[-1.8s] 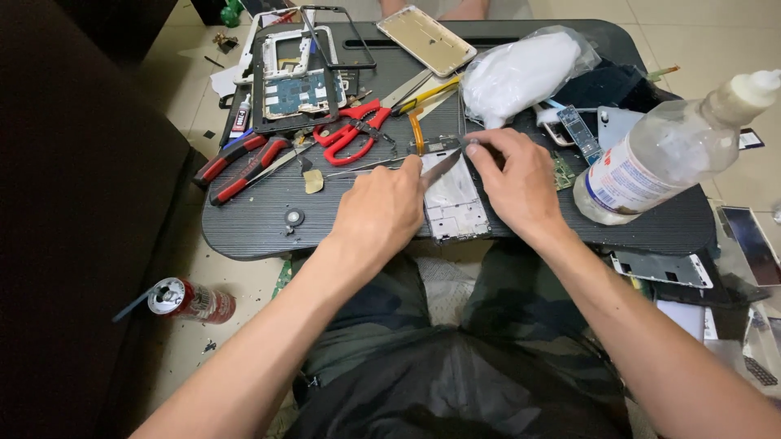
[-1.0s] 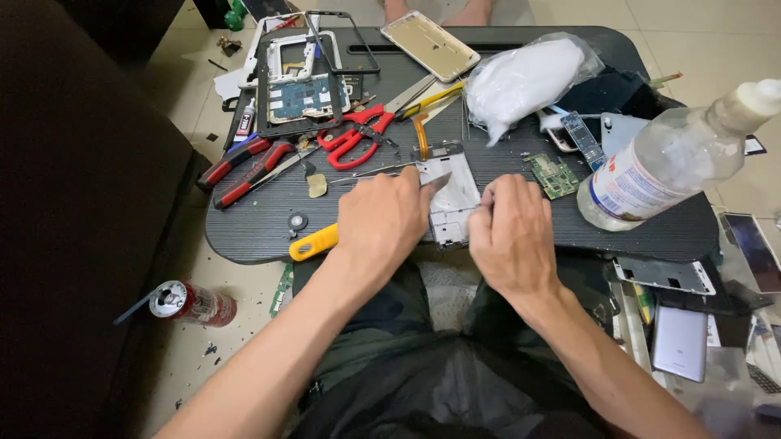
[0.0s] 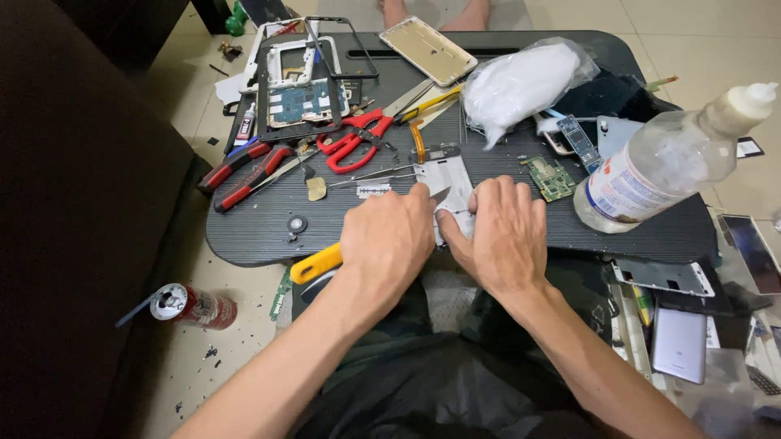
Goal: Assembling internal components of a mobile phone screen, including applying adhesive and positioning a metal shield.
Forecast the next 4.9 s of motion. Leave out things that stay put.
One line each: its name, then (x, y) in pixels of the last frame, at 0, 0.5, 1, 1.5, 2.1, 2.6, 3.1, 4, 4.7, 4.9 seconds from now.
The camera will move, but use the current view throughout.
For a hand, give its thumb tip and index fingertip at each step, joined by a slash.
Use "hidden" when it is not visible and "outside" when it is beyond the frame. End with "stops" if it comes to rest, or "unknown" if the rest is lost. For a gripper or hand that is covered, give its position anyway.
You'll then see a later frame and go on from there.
yellow-handled knife: (364, 237) (359, 233) (359, 231) (360, 228) (357, 224) (358, 214) (359, 214) (360, 213) (327, 203) (312, 206)
left hand: (420, 205)/(410, 211) (419, 204)/(407, 208) (414, 203)/(407, 209) (412, 201)/(407, 209) (410, 198)/(408, 205) (414, 193)/(412, 194) (415, 189)/(412, 192) (419, 188)/(413, 191) (359, 181)/(354, 168) (334, 180)/(329, 167)
right hand: (443, 213)/(475, 209) (442, 213)/(475, 208) (442, 212)/(475, 209) (442, 214)/(475, 207) (443, 211)/(475, 209) (440, 211)/(476, 208) (441, 212)/(476, 208) (441, 212)/(477, 210) (474, 187)/(465, 175) (476, 180)/(466, 172)

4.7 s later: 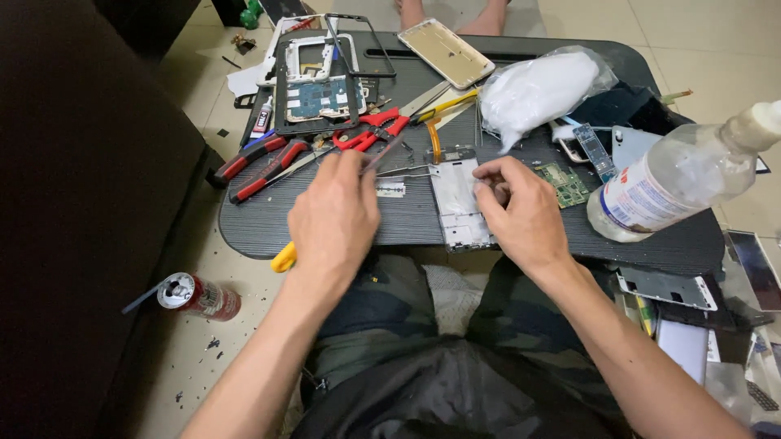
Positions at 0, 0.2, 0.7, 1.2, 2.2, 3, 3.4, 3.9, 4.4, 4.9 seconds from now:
yellow-handled knife: (338, 199) (322, 202) (302, 206) stops
curved metal tweezers: (390, 173) (390, 173) (397, 171) (440, 158) (444, 187) (436, 184) (434, 181) (433, 179) stops
plastic bag of cotton wool: (542, 94) (542, 94) (542, 94) (542, 94) (542, 94) (542, 94) (542, 94) (542, 94) (530, 83) (530, 86)
left hand: (369, 178)/(365, 165) (344, 176)/(340, 163) (390, 183)/(388, 167) (433, 177)/(433, 163) (448, 192)/(454, 189) (443, 183)/(448, 181) (441, 181)/(445, 177) (441, 178)/(443, 176) stops
right hand: (483, 189)/(475, 177) (486, 182)/(476, 173) (491, 182)/(490, 166) (489, 182)/(484, 166) (485, 177)/(481, 172) (530, 138)/(520, 148) (534, 151)/(514, 167) (494, 143)/(514, 106) (522, 153)/(538, 126) (531, 149)/(550, 137)

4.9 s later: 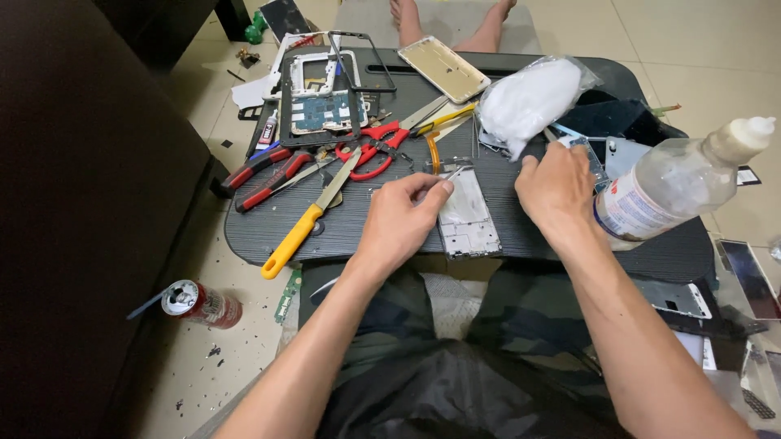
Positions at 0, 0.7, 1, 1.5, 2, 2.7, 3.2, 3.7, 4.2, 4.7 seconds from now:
curved metal tweezers: (442, 184) (428, 162) (431, 160) (438, 178) (439, 183) (442, 181) (453, 189) stops
small white cotton wad: hidden hidden (530, 143) (513, 172) (490, 180) (493, 179) (485, 183) (491, 181) (486, 185) (484, 185)
left hand: (443, 187)/(444, 184) (427, 170)/(433, 170) (429, 171)/(432, 168) (439, 184)/(441, 179) (441, 191)/(444, 185) (447, 190)/(446, 180) (452, 196)/(453, 187) (454, 199)/(455, 187) (453, 198)/(454, 189) (451, 201)/(451, 196)
right hand: (533, 162)/(553, 150) (541, 158)/(561, 153) (532, 145)/(542, 136) (504, 173)/(502, 172) (496, 186)/(483, 170) (497, 177)/(493, 182) (486, 192)/(482, 179) (495, 186)/(480, 173) (493, 183)/(471, 188) (488, 184)/(467, 181)

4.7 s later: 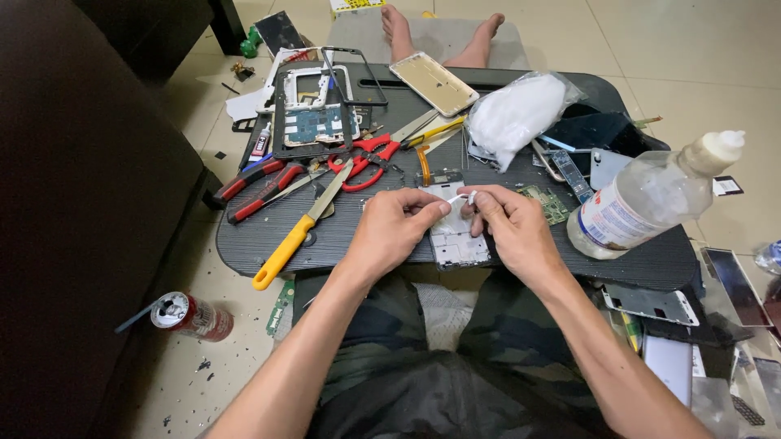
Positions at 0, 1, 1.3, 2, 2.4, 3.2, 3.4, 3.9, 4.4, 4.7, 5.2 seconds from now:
curved metal tweezers: (443, 202) (439, 205) (438, 204) (438, 206) (438, 206) (438, 206) (435, 205) (431, 202) (436, 207) (434, 200) (440, 219)
small white cotton wad: (472, 196) (472, 195) (470, 194) (471, 197) (471, 198) (471, 197) (465, 195) (449, 196) (453, 207) (450, 197) (460, 221)
clear plastic bottle with white nozzle: (648, 199) (614, 183) (570, 199) (556, 208) (553, 207) (561, 202) (623, 187) (669, 208) stops
left hand: (440, 213)/(440, 207) (439, 209)/(435, 209) (438, 208)/(434, 209) (440, 211)/(435, 212) (439, 211)/(434, 211) (440, 211)/(435, 210) (437, 210)/(432, 209) (430, 209)/(425, 201) (438, 215)/(440, 212) (434, 209)/(436, 206) (437, 224)/(438, 222)
right hand: (477, 195)/(456, 192) (564, 211)/(647, 166) (559, 230)/(595, 167) (572, 239)/(577, 176) (573, 237)/(572, 174) (562, 226)/(584, 168) (578, 217)/(660, 169) (623, 233)/(726, 217) (439, 258)/(475, 201) (434, 254)/(472, 206) (434, 251)/(472, 204)

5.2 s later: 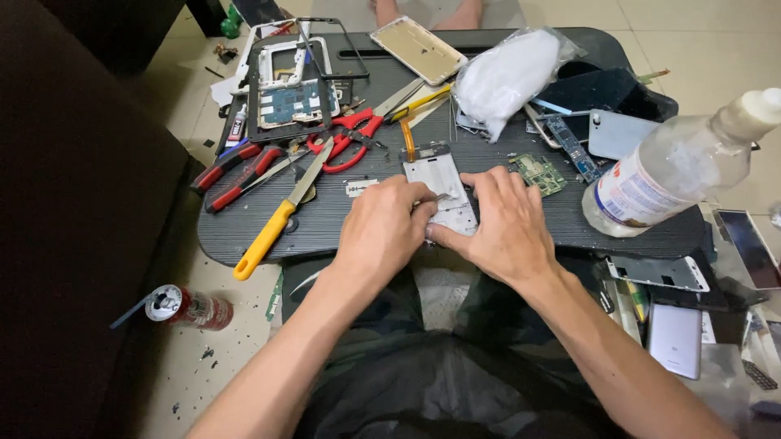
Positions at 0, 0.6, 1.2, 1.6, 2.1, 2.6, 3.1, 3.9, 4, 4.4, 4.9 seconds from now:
silver phone screen assembly: (441, 193) (441, 193) (441, 193) (441, 193) (441, 193) (441, 193) (441, 193) (441, 193) (441, 193) (442, 195) (422, 209)
curved metal tweezers: (430, 199) (434, 189) (434, 190) (426, 173) (422, 184) (423, 168) (421, 168) (419, 167) (422, 176) (423, 175) (410, 179)
small white cotton wad: (450, 200) (449, 188) (450, 189) hidden hidden hidden hidden hidden hidden (441, 169) (429, 173)
left hand: (426, 205)/(428, 202) (428, 195)/(434, 192) (428, 193)/(432, 189) (424, 181)/(429, 177) (426, 186)/(431, 182) (423, 174)/(427, 171) (423, 174)/(427, 173) (422, 176)/(428, 173) (425, 182)/(430, 179) (420, 178)/(423, 177) (414, 184)/(418, 177)
right hand: (426, 233)/(464, 180) (427, 230)/(465, 179) (424, 230)/(466, 179) (427, 231)/(465, 179) (425, 230)/(463, 180) (424, 227)/(463, 178) (424, 229)/(463, 179) (422, 227)/(463, 180) (423, 228)/(464, 179) (447, 206)/(463, 161) (454, 190)/(451, 179)

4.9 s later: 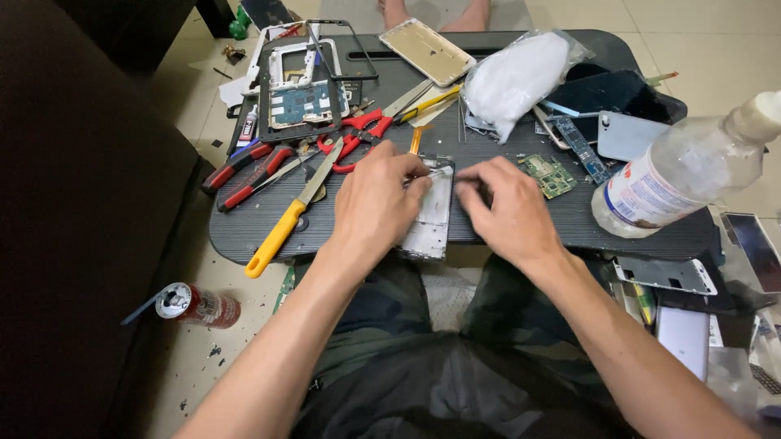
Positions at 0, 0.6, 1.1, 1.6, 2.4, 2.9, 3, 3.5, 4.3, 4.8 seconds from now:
curved metal tweezers: (416, 178) (430, 199) (429, 198) (431, 192) (426, 200) (427, 202) (428, 193) (428, 196) (429, 196) (428, 182)
left hand: (420, 183)/(424, 176) (419, 203)/(422, 203) (423, 201)/(422, 201) (424, 202)/(423, 202) (422, 203)/(422, 200) (422, 207)/(422, 204) (422, 199)/(423, 197) (422, 202)/(421, 203) (423, 208)/(419, 202) (423, 195)/(422, 193)
right hand: (461, 190)/(457, 178) (453, 171)/(452, 161) stops

